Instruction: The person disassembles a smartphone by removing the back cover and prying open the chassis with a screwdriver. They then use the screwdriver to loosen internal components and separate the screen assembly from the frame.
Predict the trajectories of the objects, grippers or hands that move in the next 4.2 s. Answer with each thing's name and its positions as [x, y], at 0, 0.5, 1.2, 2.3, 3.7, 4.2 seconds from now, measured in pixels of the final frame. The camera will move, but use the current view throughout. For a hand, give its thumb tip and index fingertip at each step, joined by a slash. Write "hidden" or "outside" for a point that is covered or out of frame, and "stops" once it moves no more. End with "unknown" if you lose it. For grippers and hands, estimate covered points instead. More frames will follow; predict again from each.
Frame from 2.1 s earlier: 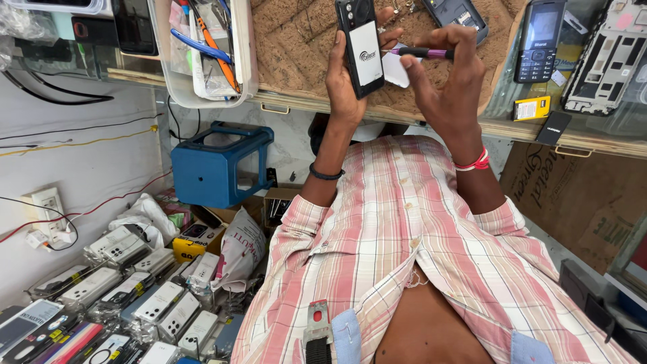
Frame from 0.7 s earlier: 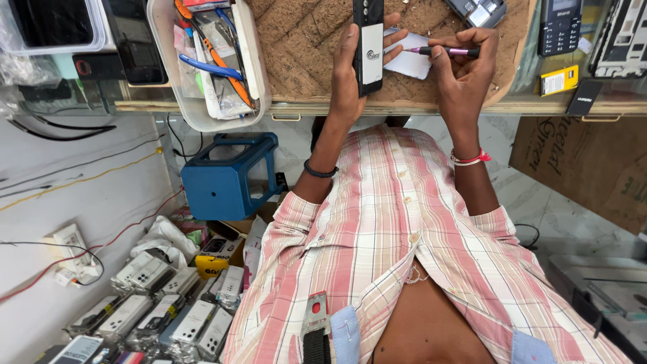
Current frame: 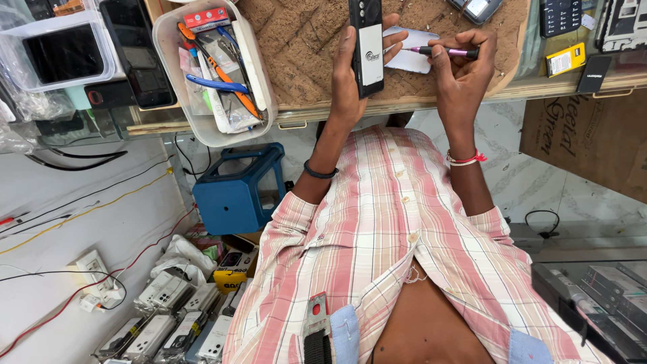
black phone body: [367, 47] [365, 46] [375, 52] [376, 38] [371, 30] [370, 28]
purple and black screwdriver: [443, 51] [455, 50] [420, 74] [407, 70] [410, 58] [397, 56]
left hand: [346, 34]/[377, 12] [346, 35]/[373, 12] [348, 36]/[395, 20] [337, 25]/[386, 7] [334, 15]/outside [336, 8]/outside
right hand: [437, 45]/[460, 40] [453, 44]/[475, 41] [411, 70]/[438, 61] [395, 73]/[424, 69] [395, 68]/[435, 56] [393, 65]/[419, 63]

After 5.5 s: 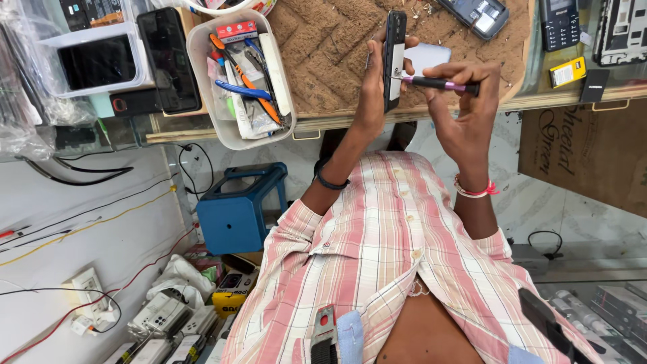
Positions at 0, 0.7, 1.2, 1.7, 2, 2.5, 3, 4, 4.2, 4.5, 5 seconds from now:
black phone body: [394, 61] [395, 43] [383, 34] [390, 44] [392, 45] [392, 44] [403, 61] [364, 41] [369, 43] [366, 43] [388, 42]
purple and black screwdriver: [438, 83] [443, 58] [467, 48] [467, 58] [473, 63] [486, 65] [510, 44] [504, 59] [505, 58] [499, 55] [493, 51]
left hand: [368, 49]/[397, 25] [370, 30]/[396, 6] [397, 33]/[393, 12] [416, 52]/[402, 27] [418, 55]/[402, 26] [413, 48]/[402, 25] [375, 42]/[423, 33] [331, 24]/[375, 10] [335, 25]/[379, 11] [333, 23]/[374, 9] [382, 33]/outside
right hand: [428, 89]/[458, 84] [434, 59]/[464, 55] [471, 39]/[493, 41] [470, 51]/[490, 55] [473, 55]/[493, 58] [488, 56]/[508, 61] [519, 40]/[549, 32] [506, 50]/[523, 52] [500, 50]/[521, 52] [498, 48]/[523, 45] [488, 61]/[512, 47]

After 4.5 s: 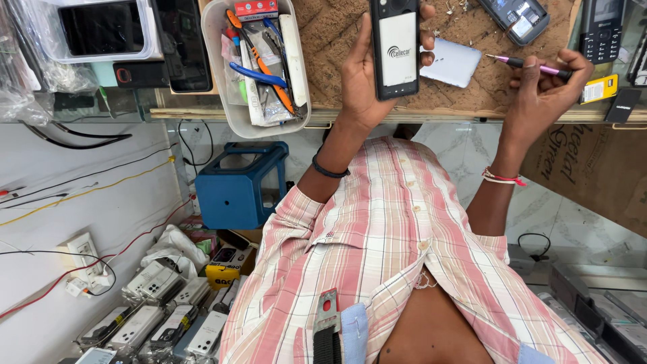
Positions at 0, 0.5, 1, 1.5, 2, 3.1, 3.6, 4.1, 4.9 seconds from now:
black phone body: [396, 44] [418, 42] [433, 53] [431, 54] [433, 43] [421, 47] [426, 42] [422, 38] [398, 55]
purple and black screwdriver: [532, 66] [526, 62] [456, 71] [453, 78] [462, 77] [487, 94] [451, 109] [476, 73] [475, 48]
left hand: [362, 19]/[410, 8] [414, 34]/outside [458, 13]/[437, 2] [460, 3]/[434, 6] [440, 9]/[429, 22] [402, 5]/[425, 24] [411, 4]/outside outside [370, 25]/[409, 34]
right hand: [532, 57]/[559, 57] [520, 71]/[549, 60] [459, 86]/[465, 72] [459, 94]/[466, 81] [461, 89]/[471, 78] [471, 91]/[466, 82] [436, 91]/[443, 81] [461, 68]/[469, 68] [468, 54]/[477, 49]

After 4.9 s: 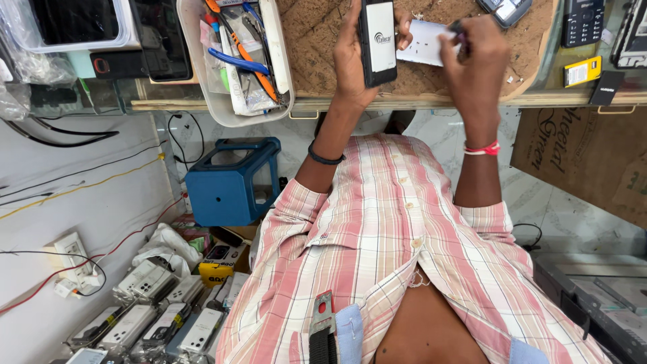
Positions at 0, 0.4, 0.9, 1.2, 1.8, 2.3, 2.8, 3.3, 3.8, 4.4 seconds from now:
black phone body: [378, 36] [406, 38] [439, 53] [475, 64] outside outside outside outside outside outside
purple and black screwdriver: [458, 33] [532, 37] [539, 64] stops
left hand: [349, 6]/[388, 14] [374, 9]/outside [426, 31]/outside [479, 54]/outside [543, 62]/[557, 37] [621, 14]/outside outside outside outside outside
right hand: [450, 38]/[458, 32] [527, 43]/[541, 25] [444, 90]/[459, 40] [476, 98]/[464, 33] outside outside outside outside outside outside

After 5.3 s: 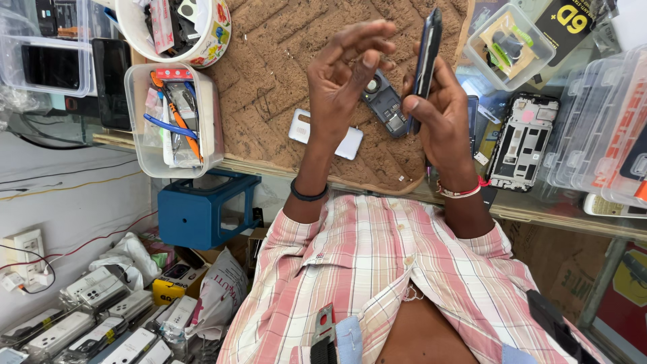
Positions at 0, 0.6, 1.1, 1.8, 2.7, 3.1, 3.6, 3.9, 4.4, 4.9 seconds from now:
black phone body: [425, 67] [428, 59] [396, 67] [391, 61] [376, 66] [362, 81] [352, 109] [334, 123] [281, 116] [280, 104]
light blue phone front frame with keypad: hidden hidden hidden [346, 66] [261, 78] [279, 57] [283, 55] [284, 60] [277, 46] [277, 46]
left hand: [376, 60]/[381, 28] [372, 135]/[363, 103] [396, 80]/[379, 26] [319, 54]/[326, 20] [253, 67]/[239, 46] [266, 52]/[247, 24] [268, 51]/[262, 28] [269, 54]/[264, 35] [262, 92]/[299, 96] [257, 82]/[297, 88]
right hand: [408, 100]/[417, 48] [412, 92]/[419, 41] [390, 104]/[388, 61] [406, 68]/[390, 58] [370, 90]/[369, 64] [353, 98]/[358, 73] [346, 124]/[350, 104] [329, 139]/[334, 118] [273, 132]/[287, 110] [345, 109]/[343, 105]

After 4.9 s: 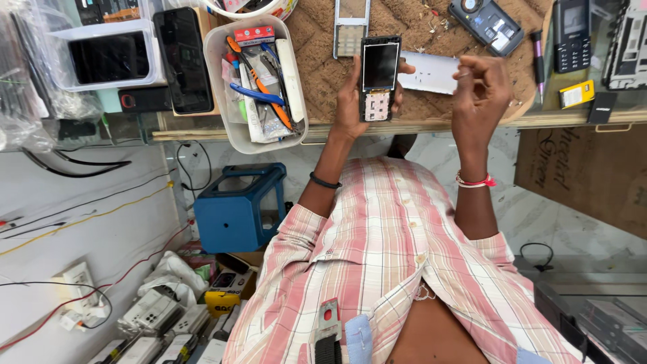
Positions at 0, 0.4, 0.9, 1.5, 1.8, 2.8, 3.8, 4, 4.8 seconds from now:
black phone body: [379, 78] [385, 75] [376, 72] [378, 67] [381, 67] [383, 72] [357, 79] [365, 83] [380, 85]
purple and black screwdriver: [539, 64] [539, 64] [539, 64] [551, 44] [550, 45] [567, 58] [564, 74] stops
left hand: [352, 58]/[398, 55] [357, 55]/[402, 54] [353, 49]/[399, 56] [355, 48]/[393, 46] [357, 49]/[390, 43] [360, 55]/[388, 38] [329, 69]/[352, 43] [340, 73]/[365, 50] [357, 78]/[386, 54]
right hand: [463, 68]/[461, 64] [497, 73]/[507, 64] [502, 64]/[507, 66] [552, 58]/[561, 52] [542, 57]/[555, 51] [553, 67]/[568, 57] [548, 83]/[564, 73] [548, 85]/[562, 75] [553, 84]/[567, 77]

